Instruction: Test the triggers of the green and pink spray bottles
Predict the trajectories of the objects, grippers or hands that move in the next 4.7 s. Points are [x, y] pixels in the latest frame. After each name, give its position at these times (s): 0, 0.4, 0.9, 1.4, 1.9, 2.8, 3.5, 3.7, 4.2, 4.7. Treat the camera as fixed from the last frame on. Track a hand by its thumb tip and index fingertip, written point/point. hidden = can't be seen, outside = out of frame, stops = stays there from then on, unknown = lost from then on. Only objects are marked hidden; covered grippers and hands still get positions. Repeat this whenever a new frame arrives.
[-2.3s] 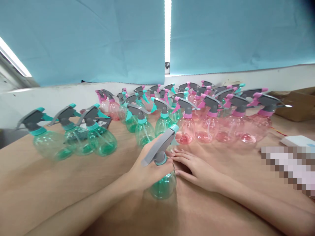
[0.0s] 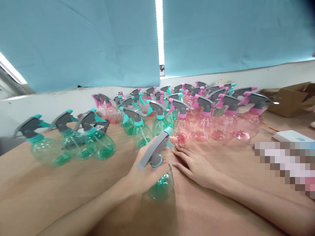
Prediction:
green spray bottle: [159, 170] [159, 170] [125, 173] [111, 155] [118, 144] [121, 135] stops
green spray bottle: [141, 132] [141, 132] [141, 132] [141, 132] [141, 132] [141, 132] [141, 132] [141, 132] [145, 132] [148, 139]
left hand: [168, 161]/[171, 146] [171, 161]/[174, 138] [135, 159]/[135, 137] [73, 157]/[76, 154] [100, 158]/[91, 169] [93, 161]/[88, 171] [126, 160]/[124, 168] [134, 161]/[131, 169] [140, 163]/[138, 172] [134, 153]/[135, 154]
right hand: [175, 164]/[172, 154] [184, 175]/[173, 167] [119, 203]/[126, 166] [106, 169]/[113, 146] [113, 155]/[122, 135] [118, 145]/[124, 126] [137, 137]/[147, 122] [132, 137]/[144, 121] [138, 134]/[147, 122] [139, 144]/[151, 130]

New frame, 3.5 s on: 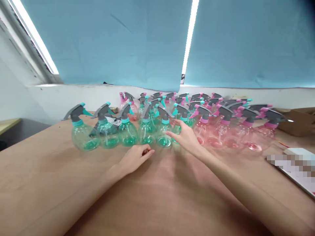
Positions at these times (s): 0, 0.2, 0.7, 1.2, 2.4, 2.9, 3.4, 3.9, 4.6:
green spray bottle: [165, 130] [165, 130] [168, 129] [173, 135] [185, 157] [183, 154] stops
left hand: [153, 150]/[149, 158] [161, 152]/[156, 159] [165, 155]/[161, 163] [163, 145]/[161, 146] [197, 142]/[202, 133] [190, 142]/[194, 139] unknown
right hand: [166, 131]/[172, 120] [159, 132]/[168, 119] [163, 130]/[170, 121] [166, 138]/[175, 128] [185, 182]/[186, 149] [195, 181]/[188, 154] [193, 173]/[186, 156] [191, 165]/[182, 157] [190, 166]/[181, 155]

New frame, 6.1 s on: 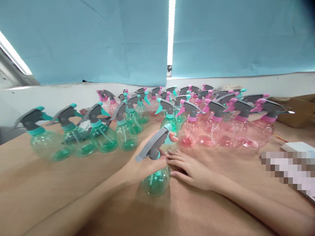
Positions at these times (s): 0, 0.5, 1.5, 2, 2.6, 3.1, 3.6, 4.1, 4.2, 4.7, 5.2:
left hand: [166, 160]/[178, 140] [166, 161]/[171, 154] [167, 157]/[175, 137] [168, 160]/[177, 135] [169, 159]/[176, 143] [168, 158]/[175, 146] [168, 156]/[175, 141] [167, 157]/[176, 139] [167, 158]/[175, 139] [166, 158]/[172, 144] [168, 158]/[177, 142]
right hand: [172, 176]/[163, 162] [171, 176]/[162, 162] [172, 176]/[162, 162] [172, 175]/[162, 163] [172, 180]/[163, 162] [171, 180]/[163, 162] [172, 173]/[164, 163] [174, 169]/[168, 156] stops

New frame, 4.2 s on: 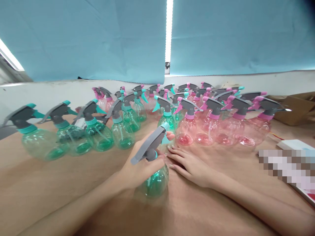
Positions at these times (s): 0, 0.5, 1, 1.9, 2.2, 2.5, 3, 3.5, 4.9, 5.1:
green spray bottle: [154, 166] [154, 165] [153, 166] [153, 166] [153, 165] [153, 166] [153, 166] [153, 164] [143, 128] [142, 127]
left hand: [163, 156]/[172, 137] [162, 157]/[168, 143] [164, 157]/[173, 140] [164, 156]/[168, 144] [164, 155]/[170, 136] [165, 155]/[171, 135] [163, 158]/[164, 149] [163, 151]/[166, 129] [131, 175]/[136, 170] [132, 174]/[136, 169]
right hand: [171, 167]/[165, 155] [171, 167]/[165, 155] [171, 167]/[165, 155] [171, 167]/[165, 155] [171, 167]/[165, 155] [171, 168]/[165, 154] [171, 167]/[165, 155] [175, 169]/[167, 151] [138, 138]/[148, 119] [142, 136]/[149, 122]

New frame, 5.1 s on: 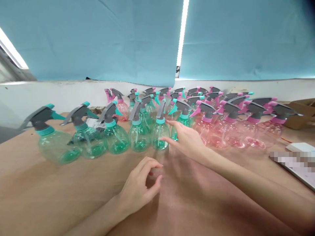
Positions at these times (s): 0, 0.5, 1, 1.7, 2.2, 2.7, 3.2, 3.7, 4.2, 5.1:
green spray bottle: [183, 121] [183, 121] [181, 125] [188, 145] [186, 162] [182, 163] stops
left hand: [157, 176]/[162, 170] [155, 172]/[160, 168] [156, 172]/[160, 167] [173, 165]/[168, 153] [199, 142]/[195, 130] [189, 147]/[198, 132] [191, 149]/[200, 139] [192, 149]/[197, 144] [196, 149]/[201, 131] [193, 152]/[195, 125]
right hand: [162, 137]/[167, 123] [182, 129]/[191, 120] [175, 129]/[186, 119] [184, 155]/[190, 140] [187, 182]/[189, 151] [196, 169]/[192, 159] [193, 173]/[187, 159] [194, 170]/[186, 159] stops

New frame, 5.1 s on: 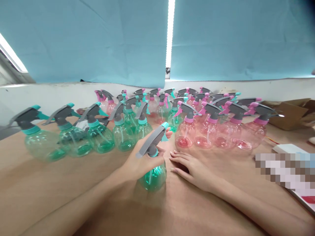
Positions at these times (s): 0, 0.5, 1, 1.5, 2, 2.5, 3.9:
left hand: [164, 153]/[169, 127] [165, 155]/[169, 128] [164, 154]/[168, 146] [165, 153]/[170, 131] [165, 154]/[171, 135] [164, 154]/[170, 133] [163, 152]/[169, 131]

